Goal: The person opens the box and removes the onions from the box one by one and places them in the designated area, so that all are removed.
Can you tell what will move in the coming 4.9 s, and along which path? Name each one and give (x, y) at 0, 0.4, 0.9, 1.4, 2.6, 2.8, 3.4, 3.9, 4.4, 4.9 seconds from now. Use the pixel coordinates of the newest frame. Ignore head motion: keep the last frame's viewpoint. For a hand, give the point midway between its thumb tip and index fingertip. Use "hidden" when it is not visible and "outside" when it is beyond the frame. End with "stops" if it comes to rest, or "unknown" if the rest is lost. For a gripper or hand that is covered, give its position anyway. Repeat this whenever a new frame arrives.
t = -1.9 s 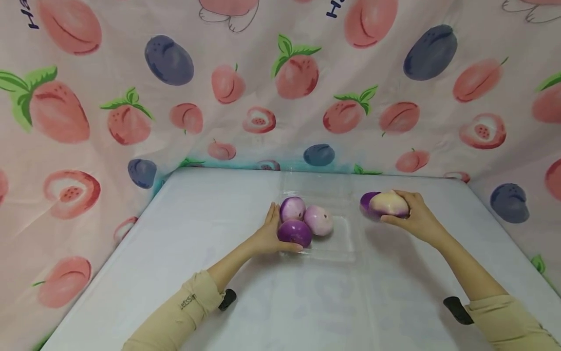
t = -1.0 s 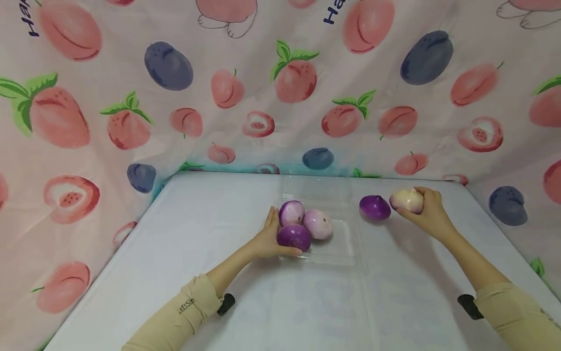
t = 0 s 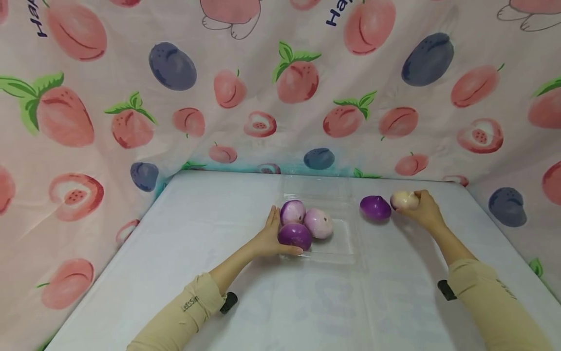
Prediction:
right hand: (407, 201) (409, 204) (407, 208) (406, 207) (392, 195) (383, 196) (361, 197) (335, 204) (321, 215) (315, 220)

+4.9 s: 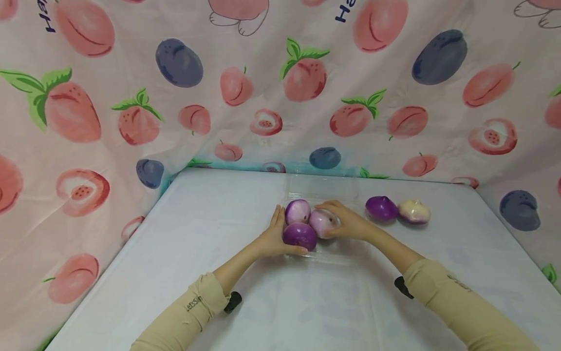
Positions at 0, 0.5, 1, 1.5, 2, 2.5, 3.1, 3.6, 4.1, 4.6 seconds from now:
light purple onion: (323, 223) (321, 225) (322, 223) (330, 220) (338, 223) (351, 226) (372, 225) (387, 219) (400, 214) (417, 215)
right hand: (320, 221) (317, 223) (319, 221) (326, 219) (333, 222) (347, 225) (368, 226) (381, 217) (400, 214) (417, 214)

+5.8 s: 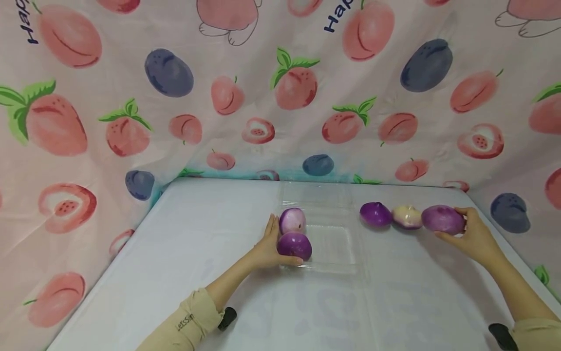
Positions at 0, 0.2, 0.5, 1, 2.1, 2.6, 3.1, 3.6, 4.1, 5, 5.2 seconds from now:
right hand: (446, 222) (448, 222) (450, 218) (446, 215) (444, 217) (444, 217) (443, 213) (432, 207) (411, 202) (358, 212) (346, 217)

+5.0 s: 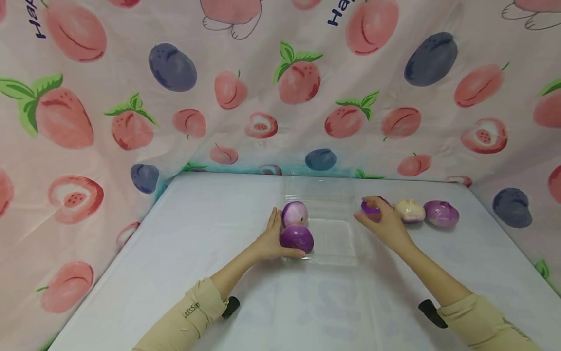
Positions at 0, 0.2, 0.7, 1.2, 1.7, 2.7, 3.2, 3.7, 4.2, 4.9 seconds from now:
large purple and cream onion: (296, 239) (296, 239) (296, 239) (296, 239) (298, 239) (304, 240) (315, 233) (319, 229) (330, 224) (350, 214)
right hand: (360, 207) (348, 211) (327, 218) (312, 229) (302, 236) (304, 236) (318, 225) (321, 223) (332, 218) (357, 207)

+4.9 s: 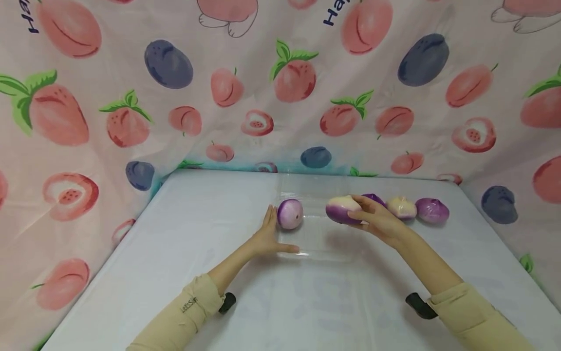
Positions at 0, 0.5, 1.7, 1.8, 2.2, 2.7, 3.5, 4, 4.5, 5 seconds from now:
large purple and cream onion: (345, 211) (358, 215) (378, 222) (380, 223) (380, 225) (378, 233) (377, 234) (379, 233) stops
right hand: (351, 205) (363, 213) (381, 223) (381, 223) (381, 224) (378, 233) (378, 234) (378, 230) (374, 222) (368, 216)

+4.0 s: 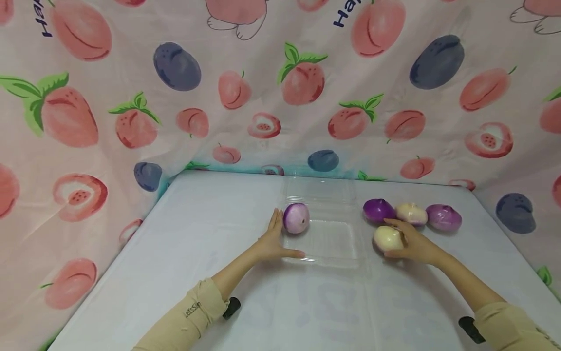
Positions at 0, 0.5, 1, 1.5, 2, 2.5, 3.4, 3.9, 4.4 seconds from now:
right hand: (386, 236) (382, 228) (377, 222) (359, 220) (330, 215) (310, 208) (298, 204) (292, 209) (294, 211)

